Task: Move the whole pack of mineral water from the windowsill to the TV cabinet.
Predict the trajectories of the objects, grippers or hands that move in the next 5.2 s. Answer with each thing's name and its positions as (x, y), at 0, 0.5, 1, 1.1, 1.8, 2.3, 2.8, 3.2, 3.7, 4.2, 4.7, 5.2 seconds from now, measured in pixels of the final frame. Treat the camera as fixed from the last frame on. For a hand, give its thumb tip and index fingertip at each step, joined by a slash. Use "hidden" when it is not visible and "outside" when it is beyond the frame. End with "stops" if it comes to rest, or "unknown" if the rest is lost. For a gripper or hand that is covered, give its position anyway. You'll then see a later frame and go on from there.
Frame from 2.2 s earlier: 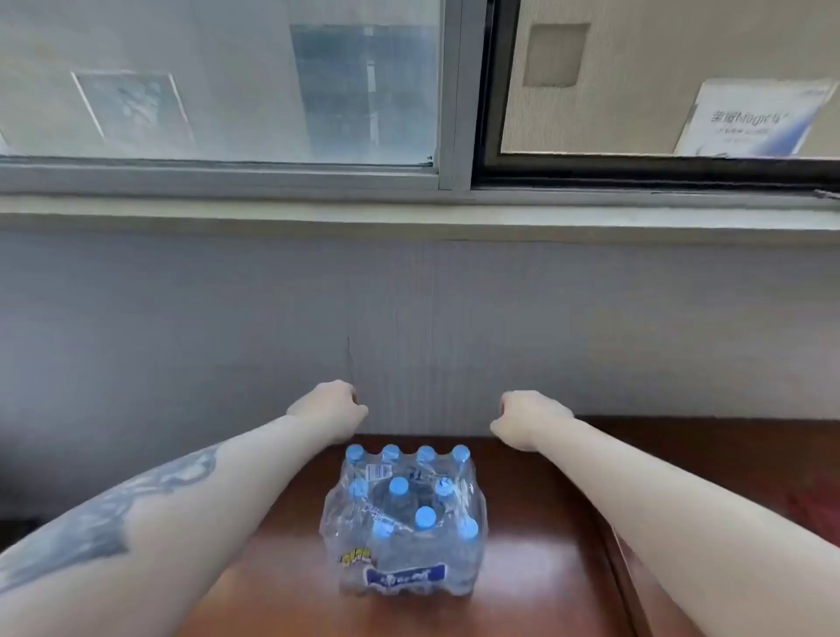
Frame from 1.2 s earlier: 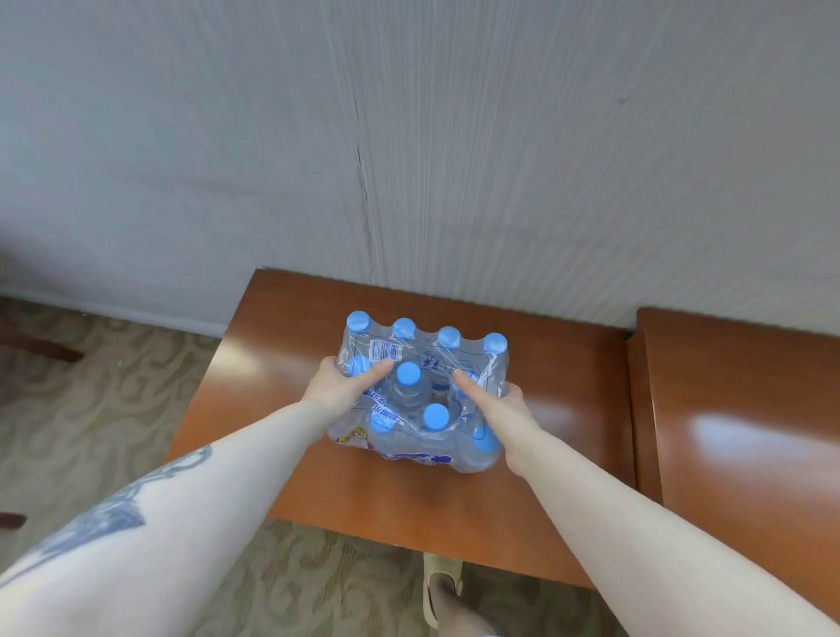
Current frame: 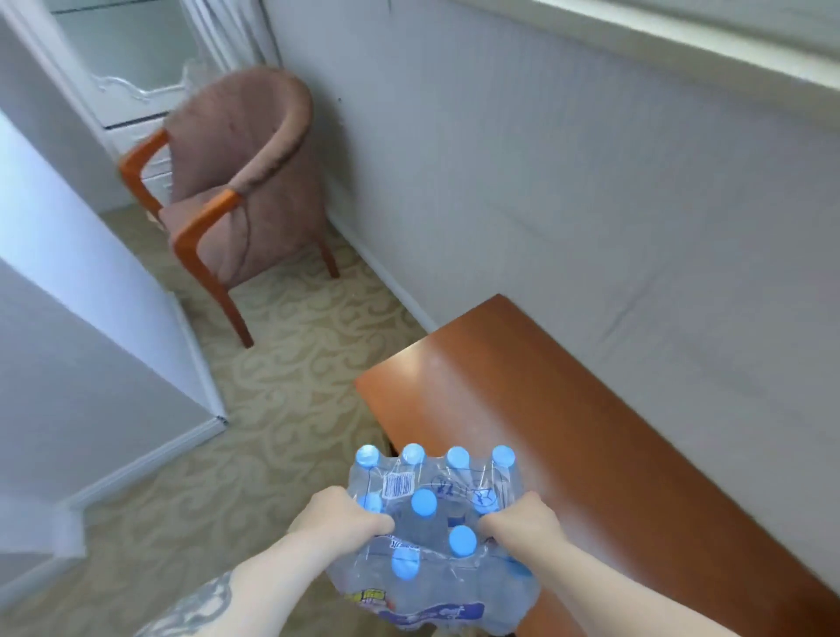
shrink-wrapped pack of water bottles: (433, 541) outside outside outside hidden hidden hidden hidden outside outside outside outside
left hand: (384, 528)/(362, 530) outside unknown
right hand: (480, 537)/(503, 523) outside outside outside unknown

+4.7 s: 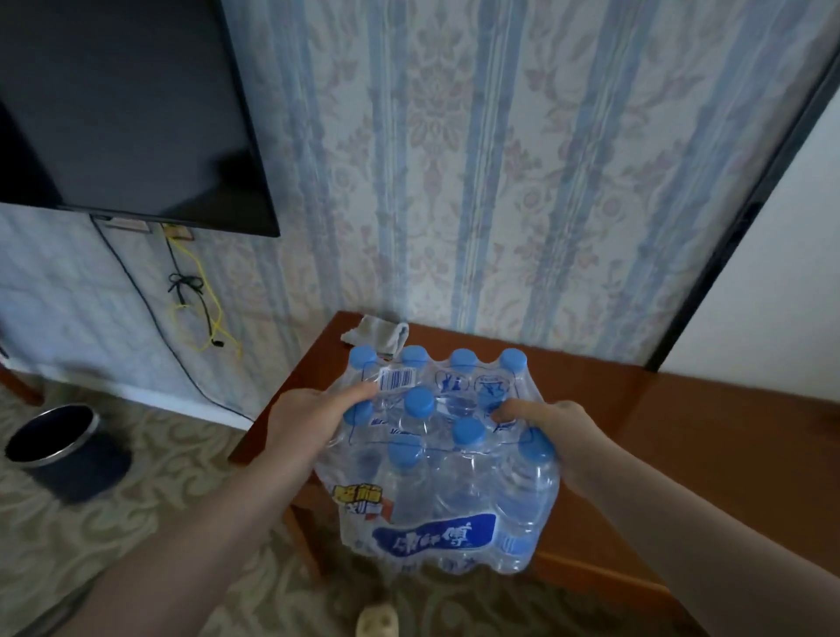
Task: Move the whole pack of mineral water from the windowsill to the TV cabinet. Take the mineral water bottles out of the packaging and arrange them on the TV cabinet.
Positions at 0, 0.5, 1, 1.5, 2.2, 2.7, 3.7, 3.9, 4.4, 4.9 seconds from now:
shrink-wrapped pack of water bottles: (437, 462) (404, 365) (393, 372) (393, 372) (395, 371) (385, 368) stops
clear water bottle with blue cap: hidden hidden hidden hidden (380, 332) (379, 334) (520, 279) (553, 345) (559, 374) (563, 372)
left hand: (378, 382)/(350, 421) (361, 285)/(344, 306) (357, 285)/(342, 320) (368, 292)/(333, 314) (363, 312)/(344, 291) (371, 309)/(366, 290) (390, 303)/(380, 284) (391, 308)/(383, 288) (382, 310)/(382, 287) (380, 320)/(378, 288)
right hand: (483, 424)/(505, 423) (429, 315)/(450, 328) (415, 324)/(446, 334) (416, 324)/(451, 335) (416, 318)/(454, 302) (369, 313)/(390, 304) (524, 235)/(548, 237) (545, 307)/(568, 307) (567, 338)/(592, 337) (384, 321)/(391, 320)

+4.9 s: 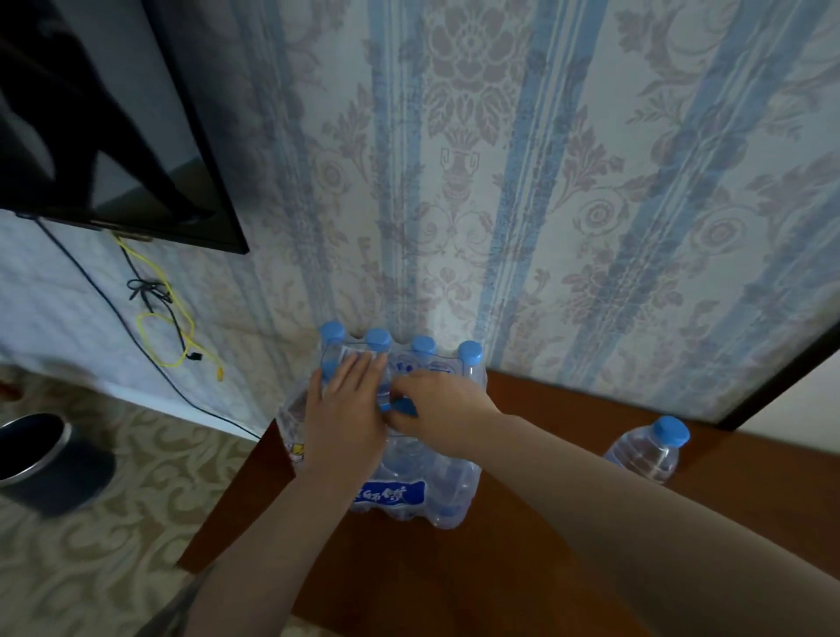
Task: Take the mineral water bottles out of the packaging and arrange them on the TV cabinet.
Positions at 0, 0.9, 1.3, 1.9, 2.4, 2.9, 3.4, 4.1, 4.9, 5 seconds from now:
clear water bottle with blue cap: (402, 444) (413, 398) (503, 331) (681, 531) (706, 549) (766, 573) outside outside outside outside
left hand: (379, 396)/(377, 347) (378, 391)/(378, 342) (384, 386)/(377, 346) (566, 517)/(583, 499) (590, 618)/(569, 543) (647, 632)/(605, 559) (719, 609)/(675, 542) (795, 632)/(732, 561) (750, 612)/(710, 549) (743, 614)/(703, 552)
right hand: (383, 408)/(394, 396) (401, 337)/(433, 329) (562, 246)/(594, 276) (693, 485)/(740, 501) (700, 509)/(732, 499) (737, 539)/(731, 498) outside outside (728, 454)/(716, 403) (682, 449)/(662, 386)

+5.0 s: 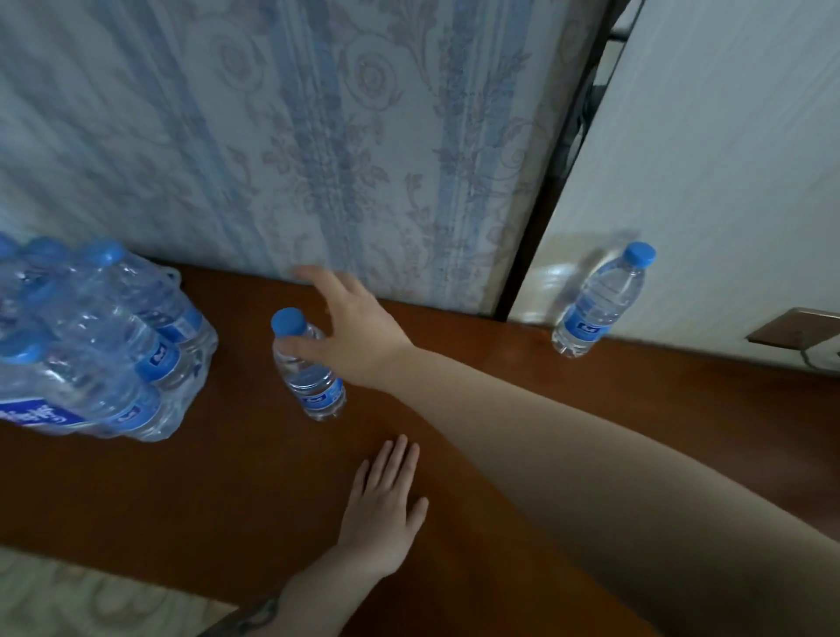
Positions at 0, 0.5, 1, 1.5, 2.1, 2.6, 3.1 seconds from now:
clear water bottle with blue cap: (310, 370) (395, 363) (549, 306) (554, 297) stops
left hand: (427, 489)/(412, 439) (430, 482)/(407, 431) (448, 474)/(410, 428) (450, 475)/(410, 428) (459, 474)/(426, 426) stops
right hand: (276, 343)/(293, 276) (400, 318)/(429, 310) (556, 263)/(570, 253) (560, 248)/(588, 233) (616, 266)/(637, 255) (563, 264)/(588, 226) (565, 272)/(578, 233)

